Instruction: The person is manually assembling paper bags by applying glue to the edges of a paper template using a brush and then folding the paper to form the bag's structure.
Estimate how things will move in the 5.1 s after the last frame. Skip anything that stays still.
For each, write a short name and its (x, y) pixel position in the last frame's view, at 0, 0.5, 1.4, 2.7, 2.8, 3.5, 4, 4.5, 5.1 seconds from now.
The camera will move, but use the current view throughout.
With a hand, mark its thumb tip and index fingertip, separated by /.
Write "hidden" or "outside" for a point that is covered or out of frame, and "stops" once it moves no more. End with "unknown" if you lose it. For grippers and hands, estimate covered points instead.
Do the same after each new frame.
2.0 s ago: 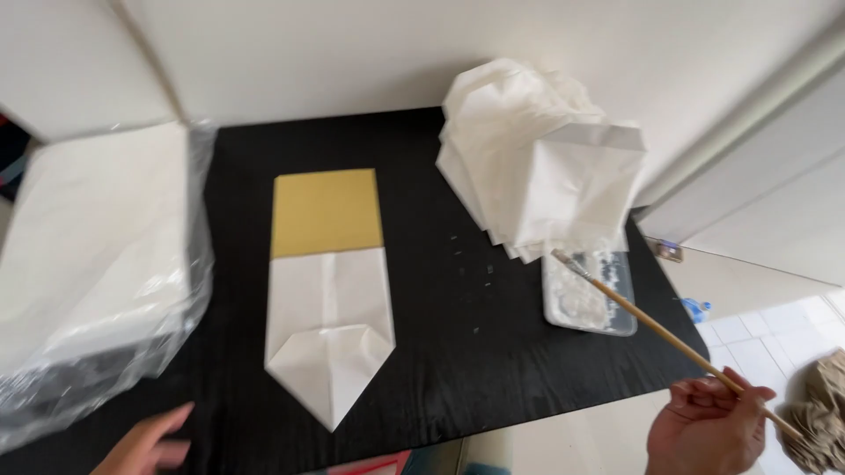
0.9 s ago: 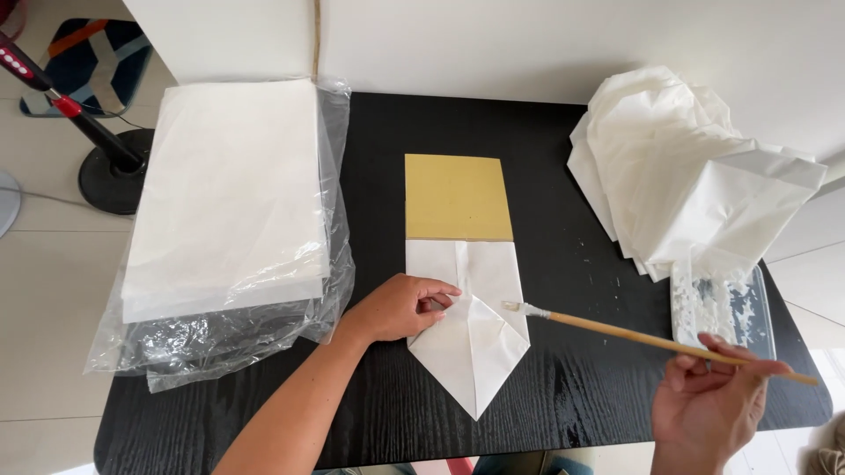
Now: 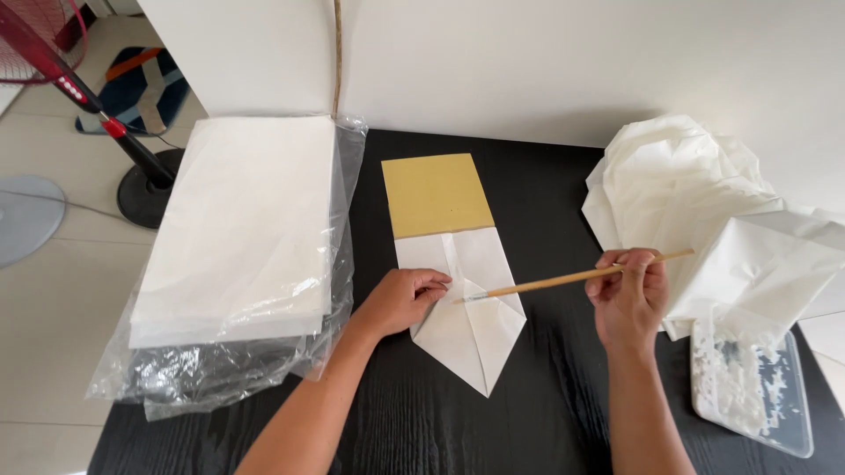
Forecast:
wooden-handled glue brush: (573, 277) (562, 286) (570, 292) (579, 299) (582, 297) (588, 295) (598, 287) stops
left hand: (439, 294)/(448, 284) (436, 283)/(453, 280) (440, 270)/(451, 279) (437, 263)/(453, 282) (437, 263)/(453, 282) (439, 264)/(454, 285) (442, 266)/(454, 289) (446, 266)/(456, 290) (447, 267)/(455, 303)
right hand: (652, 251)/(624, 260) (634, 265)/(609, 273) (628, 281)/(610, 288) (629, 297)/(614, 301) (634, 297)/(618, 301) (652, 292)/(630, 295) (661, 287)/(640, 290) (655, 278)/(632, 285) (656, 279)/(633, 288)

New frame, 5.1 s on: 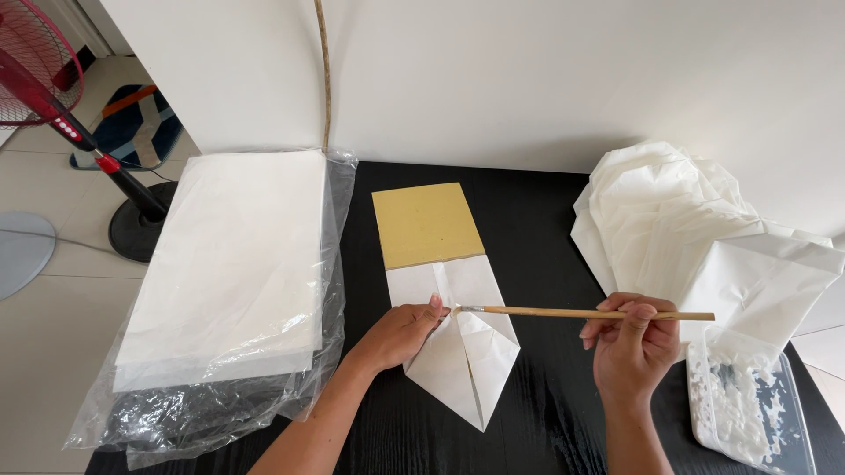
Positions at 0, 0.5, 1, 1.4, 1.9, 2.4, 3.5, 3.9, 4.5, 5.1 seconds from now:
wooden-handled glue brush: (585, 313) (592, 310) (576, 311) outside outside outside (584, 362) (604, 370) (592, 366) (586, 367)
left hand: (440, 296)/(449, 331) (439, 296)/(453, 319) (441, 290)/(445, 314) (436, 306)/(444, 328) unknown
right hand: (648, 302)/(626, 312) (672, 301)/(645, 307) (649, 300)/(641, 300) outside outside outside (677, 371)/(650, 379) (692, 380)/(663, 382) (680, 376)/(647, 377) (669, 380)/(640, 382)

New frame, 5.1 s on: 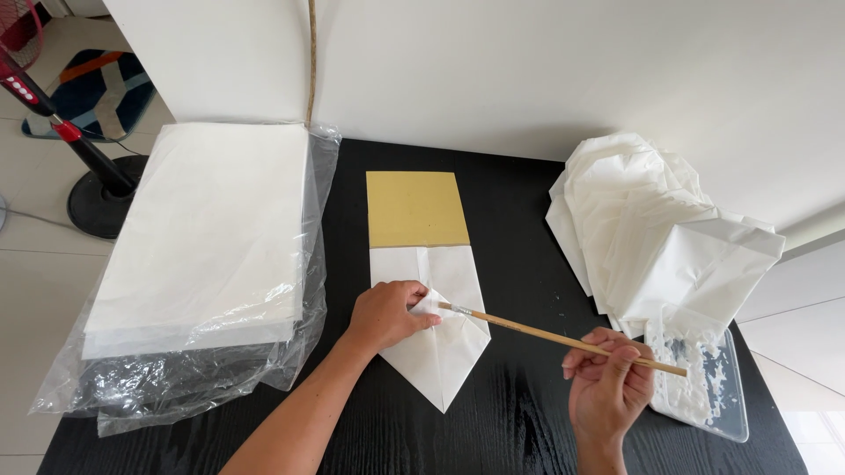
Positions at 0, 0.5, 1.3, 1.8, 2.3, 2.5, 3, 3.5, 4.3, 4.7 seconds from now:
wooden-handled glue brush: (561, 339) (568, 339) (583, 341) (580, 334) (572, 334) (552, 322) (547, 319) (547, 317) (587, 335) (592, 339)
right hand: (635, 349)/(610, 352) (642, 348)/(617, 350) (651, 344)/(623, 348) (653, 337)/(623, 341) (644, 335)/(615, 340) (631, 325)/(603, 330) (625, 321)/(597, 326) (625, 320)/(597, 326) (670, 337)/(638, 342) (680, 350)/(650, 350)

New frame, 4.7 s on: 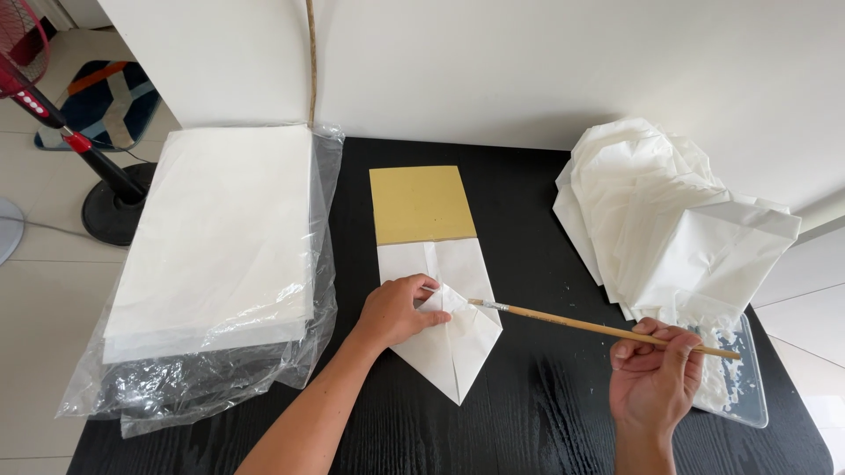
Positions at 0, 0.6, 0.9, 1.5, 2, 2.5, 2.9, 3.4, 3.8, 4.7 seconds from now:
wooden-handled glue brush: (602, 329) (573, 323) (550, 326) (540, 325) (574, 327) (560, 326) (566, 324) (539, 319) (548, 319) (566, 315)
left hand: (451, 320)/(436, 291) (441, 335)/(437, 288) stops
right hand: (692, 336)/(661, 338) (647, 322)/(616, 328) (626, 322)/(600, 328) (613, 322)/(588, 328) (647, 325)/(616, 332) (633, 320)/(604, 327) (644, 318)/(615, 326) (613, 311)/(589, 321) (623, 309)/(593, 317) (638, 316)/(609, 322)

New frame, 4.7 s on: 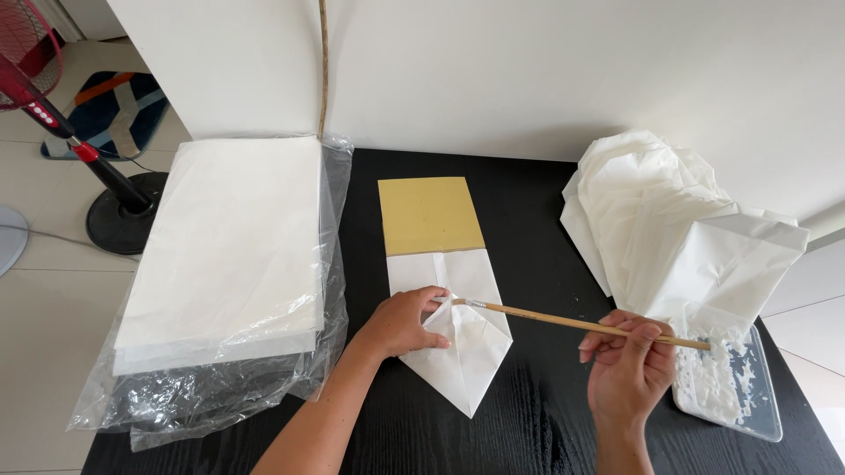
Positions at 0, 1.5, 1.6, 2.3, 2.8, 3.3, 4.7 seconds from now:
wooden-handled glue brush: (578, 325) (607, 344) (587, 341) (591, 336) outside (706, 420) (725, 396)
white paper bag on yellow card template: (442, 286) (442, 288) (441, 287) (442, 286) (454, 289) (459, 294) (442, 294)
left hand: (449, 350)/(446, 296) (450, 350)/(444, 297) (450, 349)/(445, 297) (449, 349)/(442, 296) (471, 315)/(445, 303) (478, 346)/(462, 325) (437, 359)/(441, 334)
right hand: (650, 326)/(621, 332) (685, 339)/(653, 344) (670, 336)/(641, 340) (668, 339)/(635, 345) outside (735, 470)/(782, 467) (448, 379)/(444, 345)

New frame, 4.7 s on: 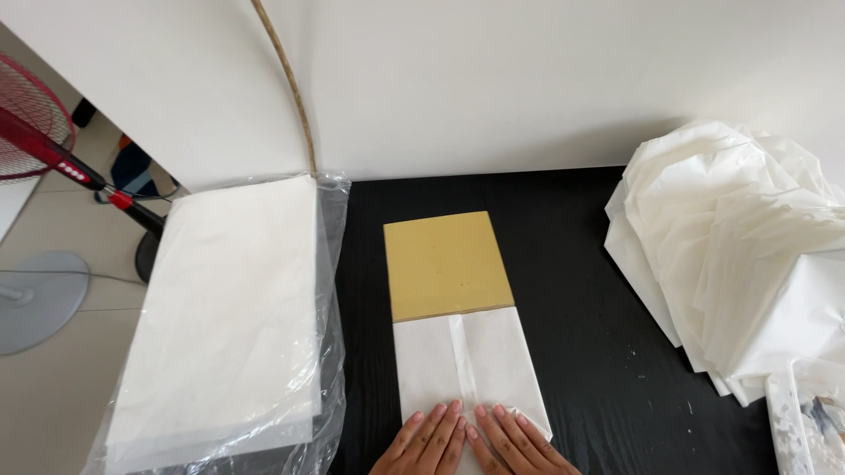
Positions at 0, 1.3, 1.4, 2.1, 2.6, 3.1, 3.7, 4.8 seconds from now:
white paper bag on yellow card template: (463, 362) (474, 424) (480, 435) outside outside outside (487, 460) (492, 409)
right hand: (477, 472)/(469, 430) outside outside outside outside outside outside outside

